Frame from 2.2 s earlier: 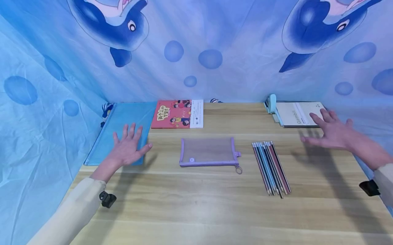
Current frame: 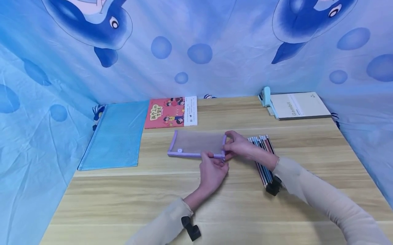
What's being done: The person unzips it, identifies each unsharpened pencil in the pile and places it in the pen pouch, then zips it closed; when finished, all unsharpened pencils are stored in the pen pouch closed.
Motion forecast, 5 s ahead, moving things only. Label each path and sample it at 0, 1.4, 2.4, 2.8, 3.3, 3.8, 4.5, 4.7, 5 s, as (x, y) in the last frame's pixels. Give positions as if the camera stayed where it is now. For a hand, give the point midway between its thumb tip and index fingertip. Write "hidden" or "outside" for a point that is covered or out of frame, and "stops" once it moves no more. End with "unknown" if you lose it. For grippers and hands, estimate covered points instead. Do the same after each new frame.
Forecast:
purple mesh pen pouch: (198, 145) (200, 147) (206, 148) (206, 152) (203, 150) (197, 154) stops
left hand: (218, 160) (210, 161) (174, 167) (190, 165) (203, 159) (200, 153) stops
right hand: (221, 142) (223, 143) (230, 142) (228, 143) (234, 139) (255, 149) stops

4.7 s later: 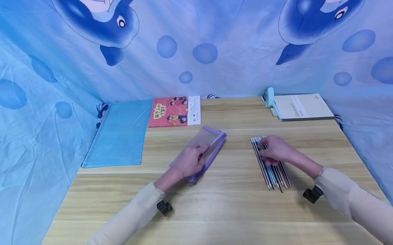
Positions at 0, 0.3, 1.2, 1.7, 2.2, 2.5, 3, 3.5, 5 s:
purple mesh pen pouch: (199, 154) (199, 154) (200, 154) (203, 153) (204, 152) (204, 151) stops
dark striped pencil: hidden hidden (261, 163) (251, 152) (223, 144) (215, 146) (213, 148) (209, 146) hidden
left hand: (203, 152) (203, 153) (203, 152) (202, 150) (203, 149) (204, 148) (206, 147) (200, 142) (200, 144)
right hand: (258, 151) (258, 152) (255, 152) (248, 138) (227, 134) (217, 136) (213, 141) (218, 137) (265, 151)

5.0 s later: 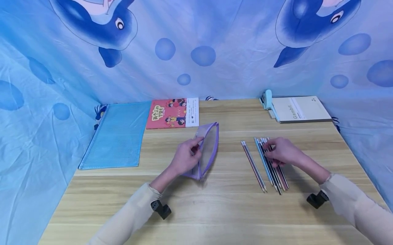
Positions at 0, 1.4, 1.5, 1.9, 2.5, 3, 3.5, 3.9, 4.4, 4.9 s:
black pencil: (270, 167) (268, 166) (268, 166) (266, 168) (265, 164) (253, 158) (238, 149) (225, 146) (212, 148) (209, 149)
right hand: (263, 152) (261, 153) (261, 153) (258, 154) (257, 149) (251, 142) (242, 135) (230, 132) (216, 135) (212, 137)

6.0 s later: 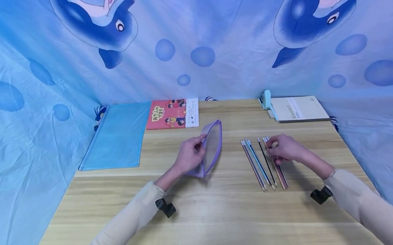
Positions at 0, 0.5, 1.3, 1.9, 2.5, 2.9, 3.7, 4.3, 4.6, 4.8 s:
yellow pencil: (274, 164) (274, 164) (274, 163) (249, 147) (221, 141) (213, 144) hidden hidden hidden hidden
right hand: (265, 150) (267, 154) (264, 153) (249, 136) (224, 131) (214, 139) (212, 140) (250, 140) (267, 148) (270, 152)

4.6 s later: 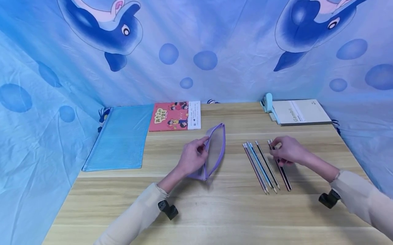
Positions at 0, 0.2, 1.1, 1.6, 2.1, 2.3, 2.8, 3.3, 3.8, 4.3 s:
red striped pencil: (279, 166) (279, 166) (278, 167) (269, 159) (246, 147) (237, 141) (223, 142) (217, 147) (213, 149) hidden
right hand: (269, 150) (272, 154) (267, 158) (263, 148) (246, 136) (238, 132) (224, 133) (217, 141) (214, 143) (218, 141)

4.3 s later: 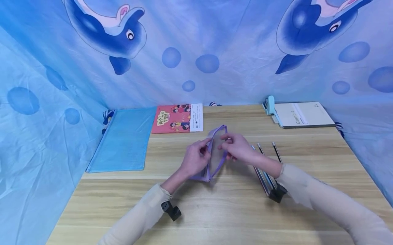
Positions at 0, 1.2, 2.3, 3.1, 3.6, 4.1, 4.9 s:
black pencil: (282, 167) (283, 168) (244, 151) (222, 148) (218, 150) (216, 154) (212, 157)
right hand: (220, 143) (275, 156) (243, 139) (223, 138) (218, 143) stops

